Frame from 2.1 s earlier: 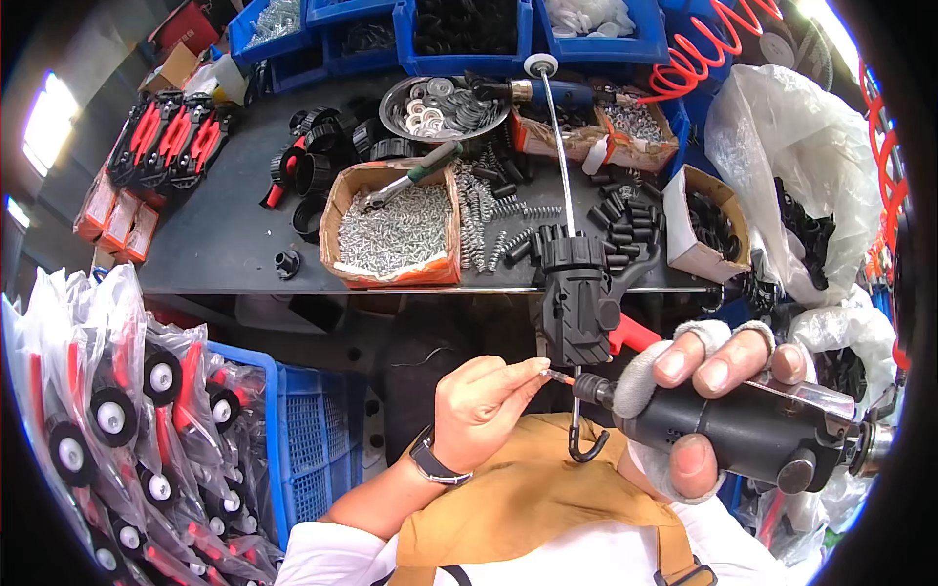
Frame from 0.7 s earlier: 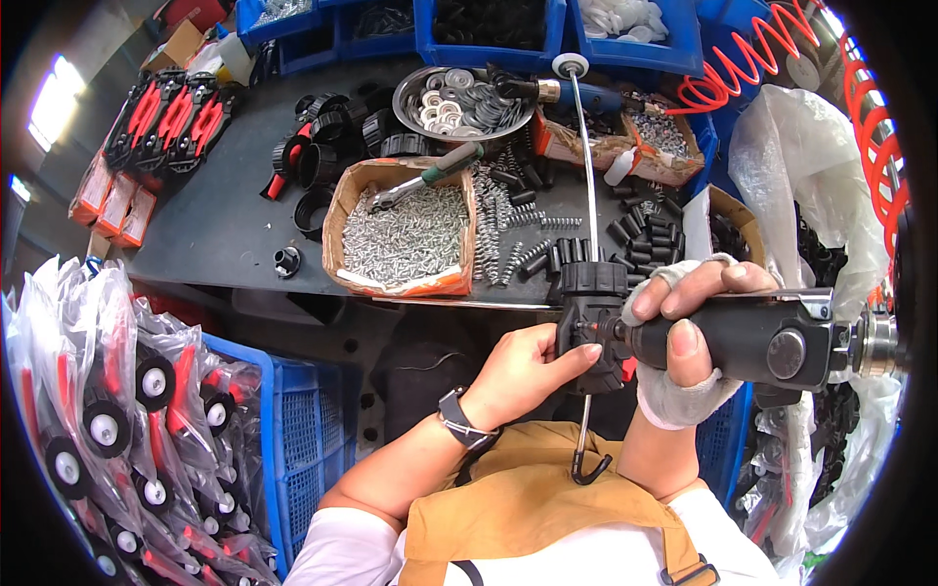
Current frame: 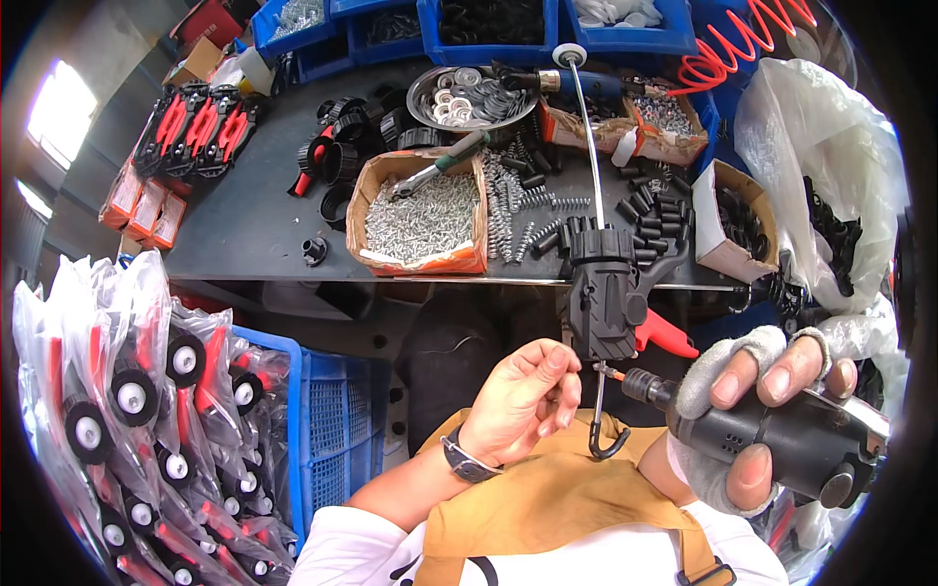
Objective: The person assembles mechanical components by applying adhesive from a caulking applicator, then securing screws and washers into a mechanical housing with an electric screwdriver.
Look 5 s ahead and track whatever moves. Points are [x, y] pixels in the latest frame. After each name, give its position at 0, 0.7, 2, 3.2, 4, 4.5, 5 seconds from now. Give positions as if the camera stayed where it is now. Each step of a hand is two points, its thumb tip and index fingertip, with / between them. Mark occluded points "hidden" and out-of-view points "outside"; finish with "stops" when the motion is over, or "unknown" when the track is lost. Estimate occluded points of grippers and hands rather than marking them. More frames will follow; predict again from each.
black power screwdriver: [777, 432] [769, 464] [761, 251] [776, 404] [799, 357] [785, 336] [785, 336]
black and red caulking gun body with plunger rod: [604, 296] [604, 296] [604, 296] [604, 296] [604, 296] [607, 298] [633, 276]
left hand: [551, 351]/[572, 357] [567, 357]/[588, 381] [558, 310]/[559, 316] [575, 295]/[552, 328] [454, 198]/[441, 203] [593, 285]/[547, 228] [599, 246]/[599, 204]
right hand: [724, 504]/[840, 365] [684, 515]/[819, 396] [732, 239]/[772, 183] [711, 443]/[805, 306] [773, 348]/[791, 337] [755, 357]/[778, 357] outside

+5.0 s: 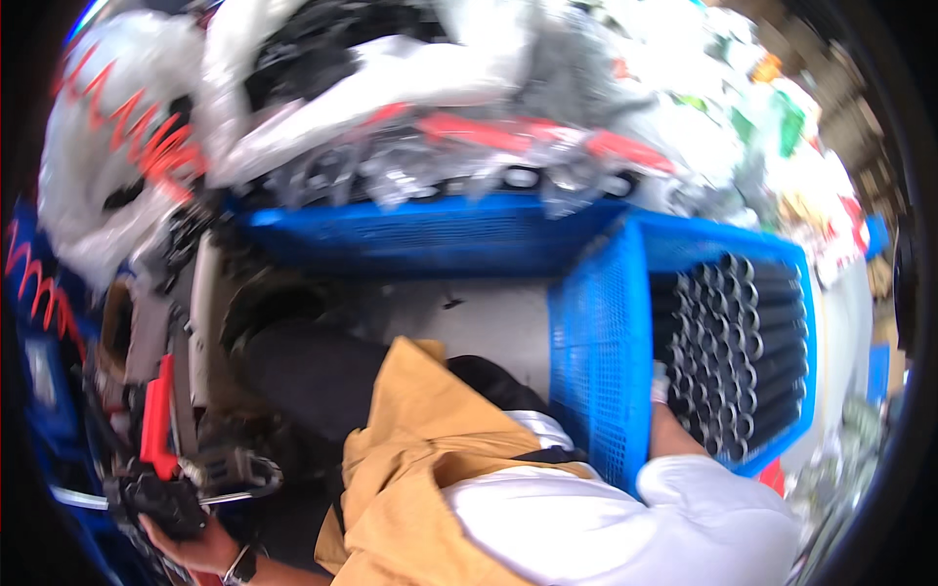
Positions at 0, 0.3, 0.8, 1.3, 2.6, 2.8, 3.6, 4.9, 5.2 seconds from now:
black and red caulking gun body with plunger rod: [158, 498] [179, 439] [291, 409] [359, 395] [130, 530] [126, 554] [127, 574] hidden hidden
black barrel tube: hidden hidden hidden [668, 294] [227, 484] [214, 507] [259, 525] [214, 548] outside
left hand: [157, 507]/[139, 497] [172, 444]/[124, 432] [312, 428]/[214, 394] [346, 421]/[333, 371] [156, 528]/[152, 493] [160, 579]/[136, 538] unknown
right hand: [643, 369]/[644, 368] [617, 392]/[620, 388] [605, 383]/[605, 379] [657, 309]/[678, 283] [308, 452]/[257, 420] [331, 425]/[279, 437] [307, 337]/[300, 323] [267, 440]/[286, 465] [257, 490]/[251, 466]

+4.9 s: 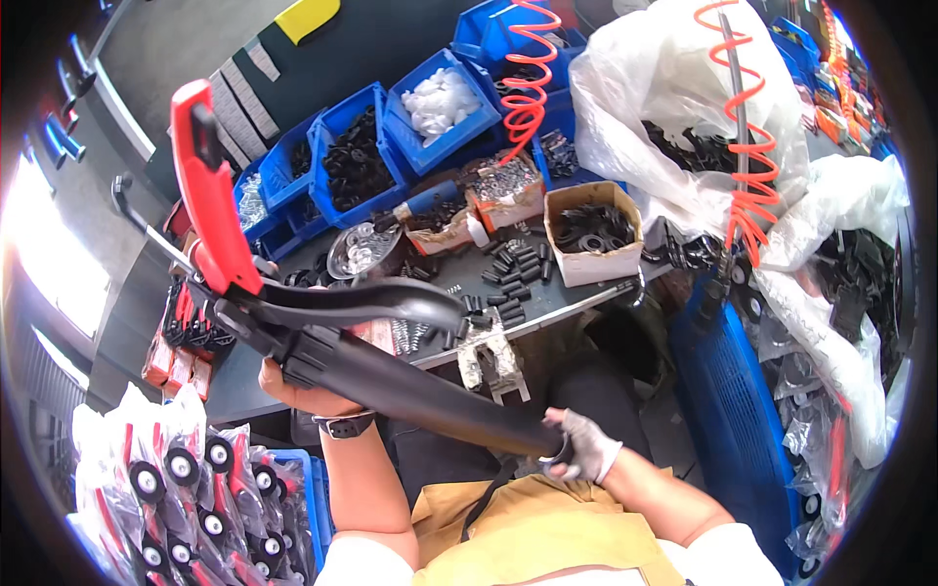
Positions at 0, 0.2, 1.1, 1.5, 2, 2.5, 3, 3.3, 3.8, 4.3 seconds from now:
black and red caulking gun body with plunger rod: [271, 334] [298, 242] [510, 400] [549, 332] [882, 313] [883, 361] [875, 366] [872, 355] [882, 391] [869, 299]
black barrel tube: [440, 406] [384, 397] [519, 412] [562, 414] [745, 395] [746, 409] [740, 410] [734, 400] [745, 423] [768, 490]
black barrel end cap: [561, 444] hidden hidden hidden [636, 418] [652, 411] [652, 408] [648, 408] [652, 423] [691, 558]
clear plastic sleeve bag: hidden hidden hidden hidden hidden [649, 183] [673, 204] [671, 211] [678, 202] [685, 194]
left hand: [253, 363]/[279, 281] [295, 307]/[340, 249] [491, 447]/[503, 355] [538, 373]/[529, 277] [683, 237]/[684, 231] [702, 190]/[700, 190] [653, 197]/[654, 190] [643, 206]/[644, 200] [650, 185]/[653, 179] [635, 138]/[654, 132]
right hand: [559, 405]/[539, 427] [515, 420]/[522, 395] [634, 272]/[596, 299] [622, 328]/[633, 267] [665, 420]/[719, 374] [685, 417]/[717, 388] [683, 417]/[716, 386] [674, 414]/[705, 382] [687, 435]/[748, 382] [717, 552]/[758, 457]

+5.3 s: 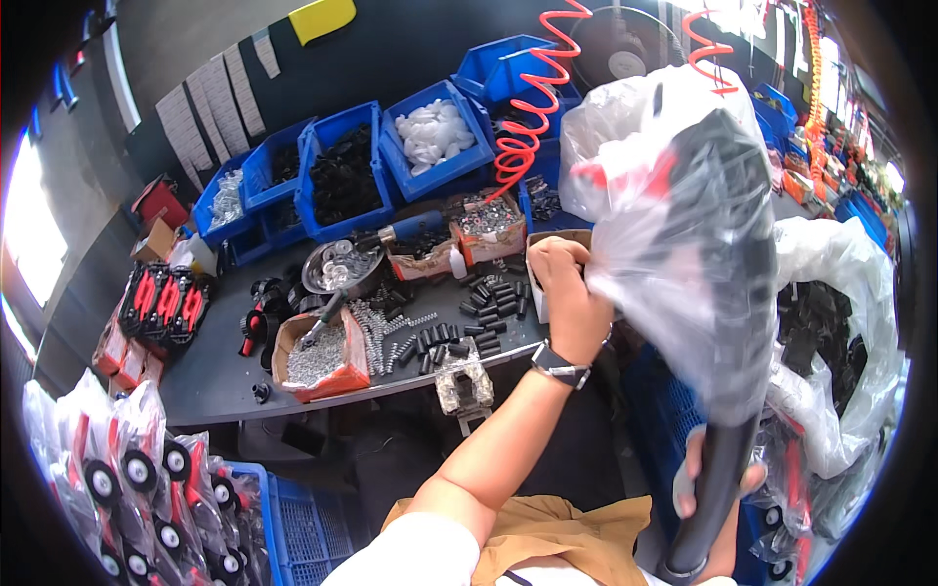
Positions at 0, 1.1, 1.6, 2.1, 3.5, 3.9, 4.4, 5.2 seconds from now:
black barrel tube: [721, 461] [83, 510] hidden hidden hidden hidden hidden hidden
black barrel end cap: [677, 571] [158, 564] hidden hidden hidden hidden hidden hidden
black and red caulking gun handle: hidden hidden hidden hidden [218, 338] [407, 374] [415, 359] [428, 360]
left hand: [597, 282]/[588, 267] [133, 551]/[96, 531] outside [246, 463]/[237, 458] [233, 356]/[219, 324] [413, 392]/[411, 366] [450, 393]/[413, 360] [428, 374]/[427, 357]
right hand: [755, 473]/[695, 452] [108, 544]/[102, 486] unknown

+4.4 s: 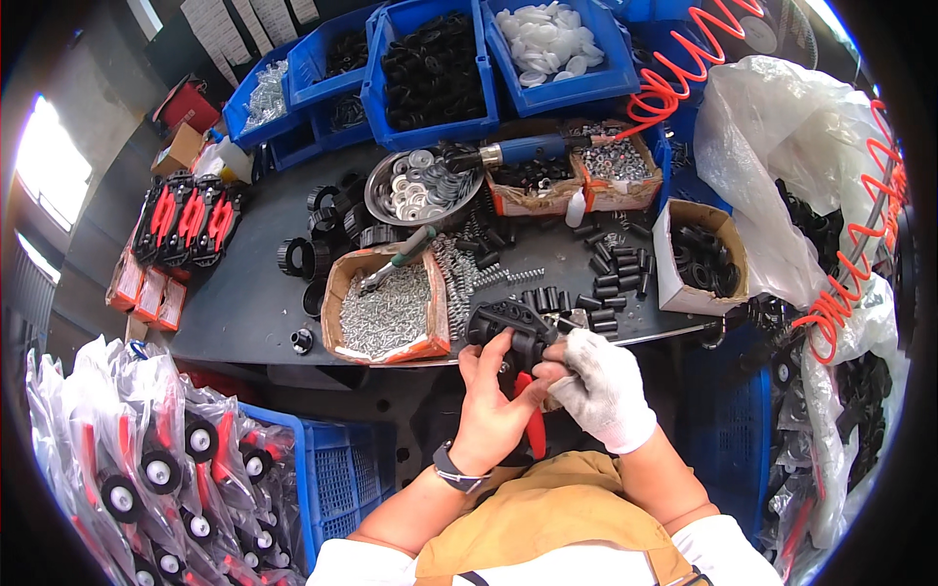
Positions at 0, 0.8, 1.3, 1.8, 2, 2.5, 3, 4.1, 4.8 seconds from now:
black and red caulking gun handle: [513, 337] [531, 342] [550, 346] [568, 335] [542, 325] [580, 328] [581, 327] [589, 352] [594, 373]
metal locking plate: hidden hidden hidden hidden hidden hidden hidden [676, 360] [617, 401]
left hand: [547, 384]/[505, 333] [534, 367]/[525, 333] [570, 397]/[546, 352] [592, 384]/[571, 345] [554, 339]/[548, 305] [568, 354]/[588, 320] [570, 350]/[590, 319] [575, 339]/[591, 322] [620, 442]/[588, 360]
right hand: [547, 369]/[560, 353] [614, 217]/[622, 209] [584, 383]/[592, 351] [598, 371]/[611, 367] [677, 182]/[660, 193] [686, 154]/[684, 151] [682, 153]/[682, 153] [690, 363]/[691, 350] [636, 415]/[647, 397]

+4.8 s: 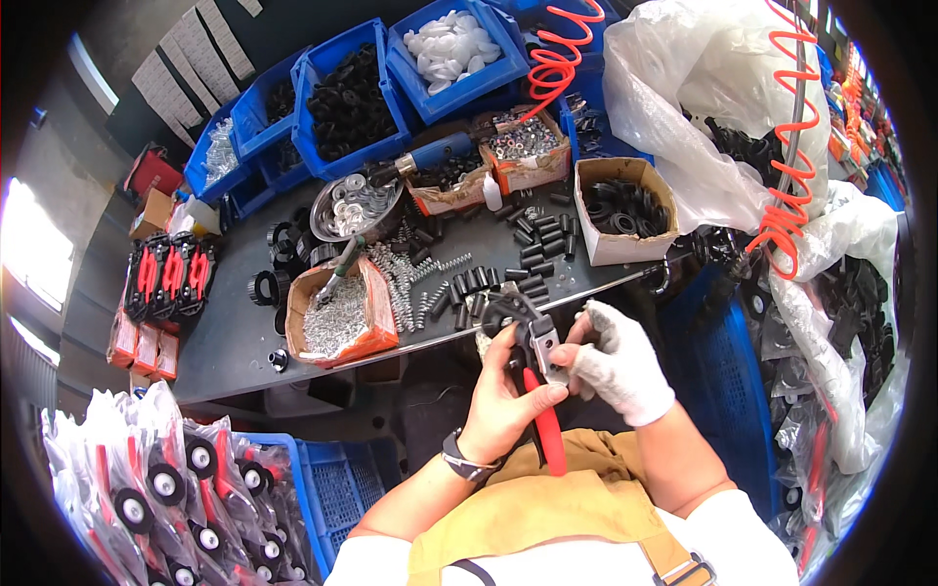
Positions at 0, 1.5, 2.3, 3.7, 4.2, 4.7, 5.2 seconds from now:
black and red caulking gun handle: [525, 334] [567, 328] [362, 261] [350, 215] [502, 161] [452, 295] [522, 344]
metal locking plate: [548, 355] [567, 335] [395, 291] [390, 284] [573, 269] [517, 355] hidden
hooked steel rod: hidden [724, 377] [532, 333] [461, 390] [566, 415] [441, 219] [521, 336]
small metal spring: hidden hidden hidden [463, 175] [534, 158] hidden hidden
left hand: [564, 395]/[521, 325] [566, 346]/[573, 305] [389, 310]/[345, 247] [400, 284]/[333, 224] [522, 274]/[508, 230] [441, 500]/[459, 510] [557, 425]/[585, 407]
right hand: [562, 362]/[575, 345] [718, 402]/[725, 375] [634, 408]/[624, 395] [481, 183]/[448, 138] [600, 178]/[591, 139] [513, 364]/[493, 358] [534, 300]/[534, 295]

